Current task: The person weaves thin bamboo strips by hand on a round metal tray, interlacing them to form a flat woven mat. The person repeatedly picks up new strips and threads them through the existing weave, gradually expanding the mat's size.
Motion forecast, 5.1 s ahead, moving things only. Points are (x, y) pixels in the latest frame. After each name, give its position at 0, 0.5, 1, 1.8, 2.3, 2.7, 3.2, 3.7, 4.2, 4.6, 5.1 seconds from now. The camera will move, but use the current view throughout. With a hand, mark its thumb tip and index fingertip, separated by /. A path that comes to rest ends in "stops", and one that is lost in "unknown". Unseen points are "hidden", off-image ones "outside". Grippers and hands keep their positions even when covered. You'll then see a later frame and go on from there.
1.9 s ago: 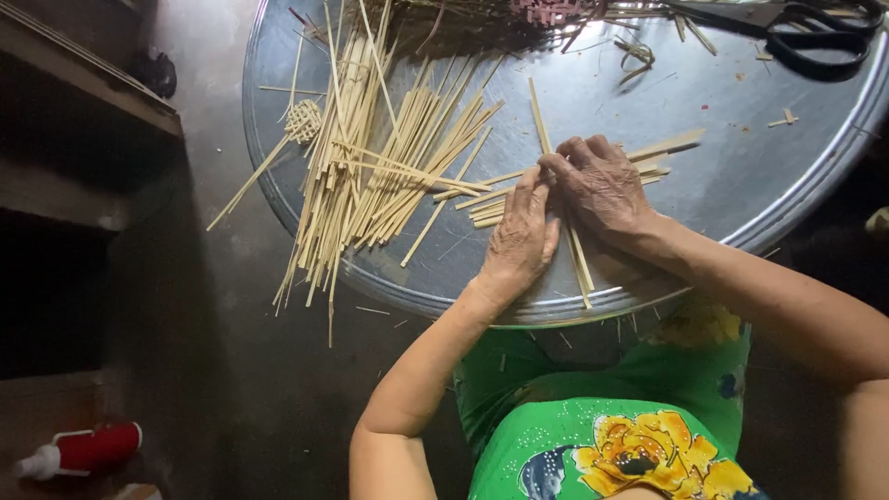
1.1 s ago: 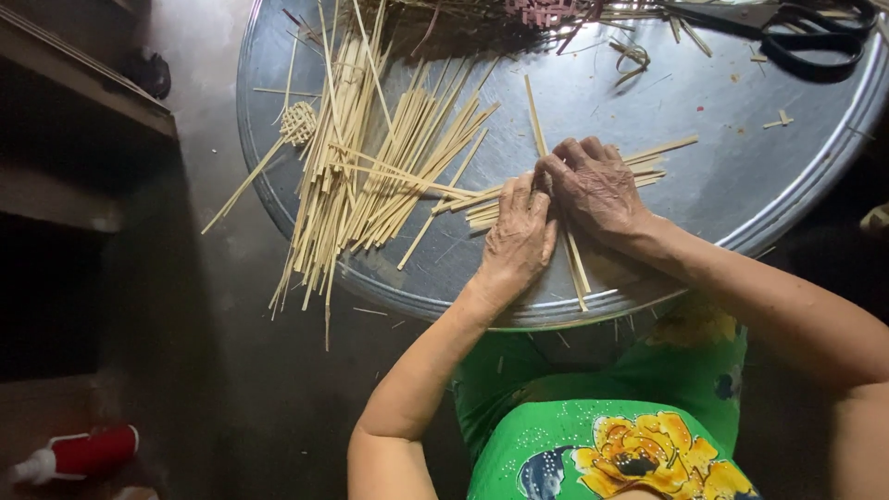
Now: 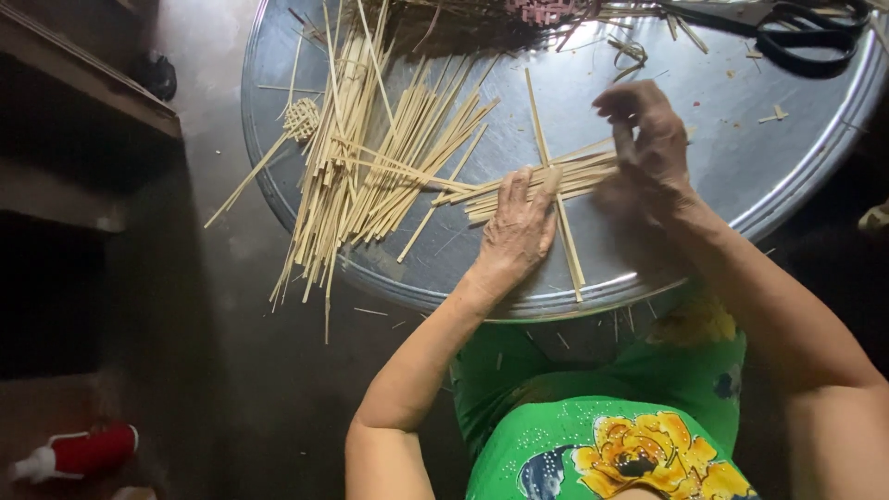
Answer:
left hand: (548, 211)/(558, 168) (552, 215)/(558, 173) (553, 213)/(562, 170) (552, 215)/(556, 170) (551, 216)/(553, 172) (551, 215)/(553, 171) (550, 214)/(547, 167) (551, 217)/(542, 167) (551, 218)/(542, 176) (482, 215)/(483, 209) (440, 214)/(445, 204)
right hand: (619, 115)/(605, 100) (570, 144)/(570, 147) (560, 131)/(546, 118) (562, 147)/(560, 142) (566, 173)/(562, 158) (567, 170)/(561, 159) (563, 164)/(555, 156) (557, 174)/(553, 167) (555, 181)/(552, 174) (549, 194)/(552, 179) (552, 195)/(556, 182)

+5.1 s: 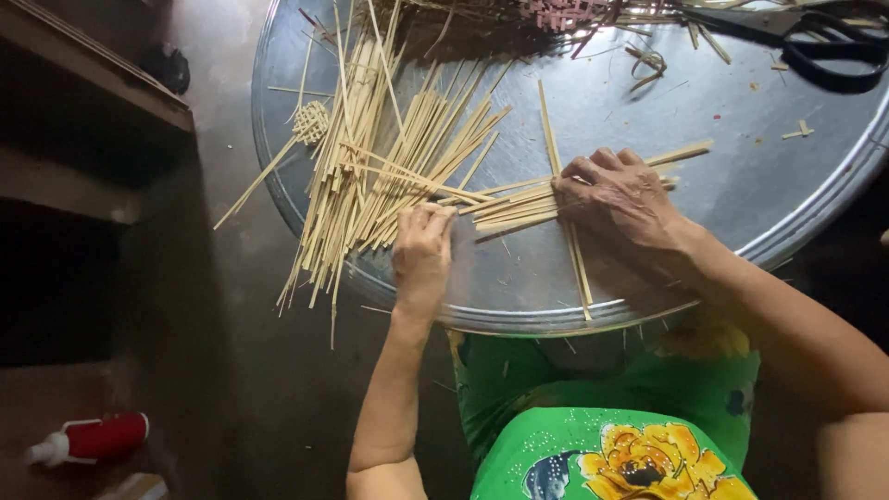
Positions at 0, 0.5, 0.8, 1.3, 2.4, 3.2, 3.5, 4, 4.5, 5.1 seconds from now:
partly woven bamboo strip mat: (563, 197) (563, 197) (563, 196) (562, 196) (565, 193) (599, 192) (600, 191) (599, 191) (600, 189) (597, 195)
left hand: (448, 225)/(453, 215) (534, 239)/(541, 220) (560, 254)/(580, 231) (557, 263)/(582, 235) (560, 260)/(582, 235) (588, 256)/(593, 224) (588, 257)/(594, 221) (595, 255)/(597, 214) (586, 253)/(593, 219) (575, 257)/(589, 227)
right hand: (563, 210)/(568, 196) (564, 212)/(557, 188) (570, 196)/(562, 188) (575, 182)/(559, 169) (558, 178)/(558, 169) (600, 169)/(611, 162) (638, 164)/(642, 144) (698, 208)/(692, 193) (701, 221)/(702, 188) (615, 171)/(622, 163)

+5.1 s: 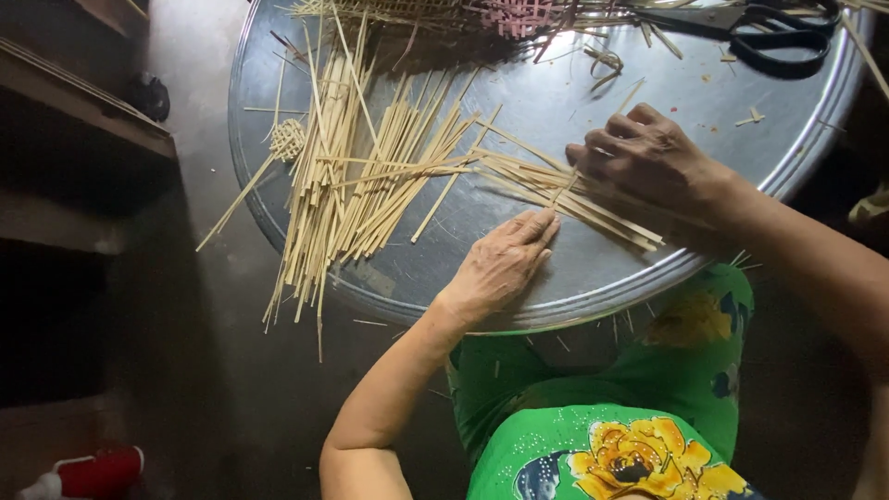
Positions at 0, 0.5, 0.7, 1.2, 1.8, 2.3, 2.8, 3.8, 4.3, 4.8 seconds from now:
partly woven bamboo strip mat: (565, 192) (571, 205) (568, 212) stops
left hand: (549, 252)/(560, 223) (548, 255)/(554, 233) (545, 254)/(557, 222) (546, 267)/(557, 226) (542, 269)/(550, 236) (544, 264)/(552, 236) (547, 266)/(553, 236) (544, 263)/(569, 229) (557, 273)/(581, 237) (558, 269)/(581, 239)
right hand: (580, 167)/(586, 159) (603, 185)/(615, 189) (609, 201)/(608, 203) (622, 234)/(611, 208) (561, 218)/(544, 212) (559, 226)/(532, 212) (560, 220)/(531, 207) (615, 269)/(612, 251) (616, 324)/(628, 297) (632, 316)/(628, 303)

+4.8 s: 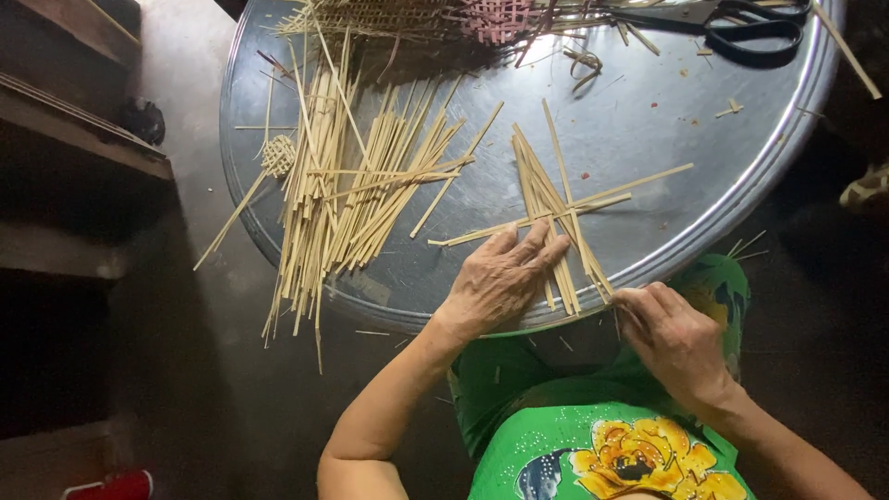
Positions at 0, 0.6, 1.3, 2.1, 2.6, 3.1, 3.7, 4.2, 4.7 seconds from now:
right hand: (623, 312)/(618, 300) (607, 304)/(617, 305) (585, 319)/(583, 299) (609, 286)/(602, 260) (586, 261)/(579, 242) (574, 268)/(572, 255) (584, 258)/(587, 235) (570, 232)/(575, 208) (569, 233)/(568, 205)

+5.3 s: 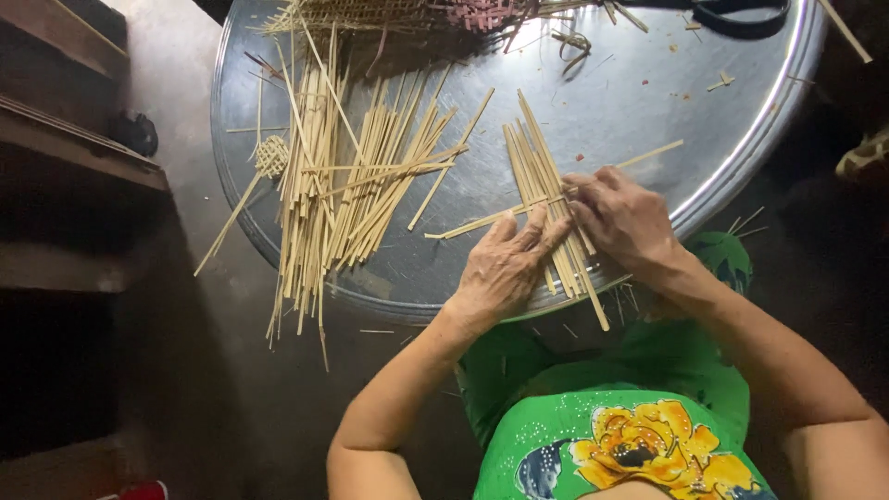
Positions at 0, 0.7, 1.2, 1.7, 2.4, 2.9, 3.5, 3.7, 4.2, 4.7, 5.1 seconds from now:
left hand: (540, 255)/(569, 222) (537, 255)/(563, 215) (540, 251)/(564, 219) (544, 251)/(566, 219) (533, 251)/(559, 220) (532, 251)/(558, 219) (532, 245)/(544, 227) (529, 246)/(542, 230) (524, 248)/(546, 223) (527, 251)/(545, 233) (526, 250)/(545, 234)
right hand: (569, 201)/(567, 187) (576, 236)/(561, 215) (586, 236)/(568, 218) (586, 273)/(570, 259) (578, 226)/(555, 217) (576, 223)/(555, 220) (570, 228)/(549, 224) (574, 229)/(551, 225) (568, 204)/(543, 202) (535, 218)/(514, 199) (529, 226)/(526, 204)

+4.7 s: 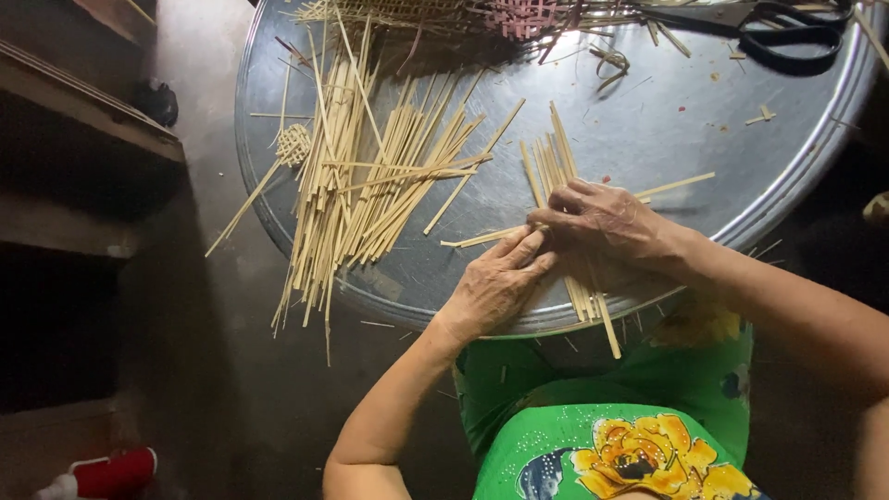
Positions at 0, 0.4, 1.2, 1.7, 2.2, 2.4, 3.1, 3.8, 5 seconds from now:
left hand: (543, 272)/(563, 256) (542, 271)/(563, 257) (542, 271)/(557, 250) (545, 264)/(564, 242) (581, 277)/(589, 260) (582, 289)/(577, 263) (585, 303)/(574, 261) (583, 310)/(592, 241) (579, 306)/(581, 240)
right hand: (554, 239)/(534, 218) (547, 247)/(546, 224) (549, 236)/(549, 223) (551, 233)/(552, 222) (560, 235)/(553, 223) (560, 230)/(554, 224) (560, 218)/(544, 216) (586, 178)/(581, 177) (462, 132)/(477, 145)

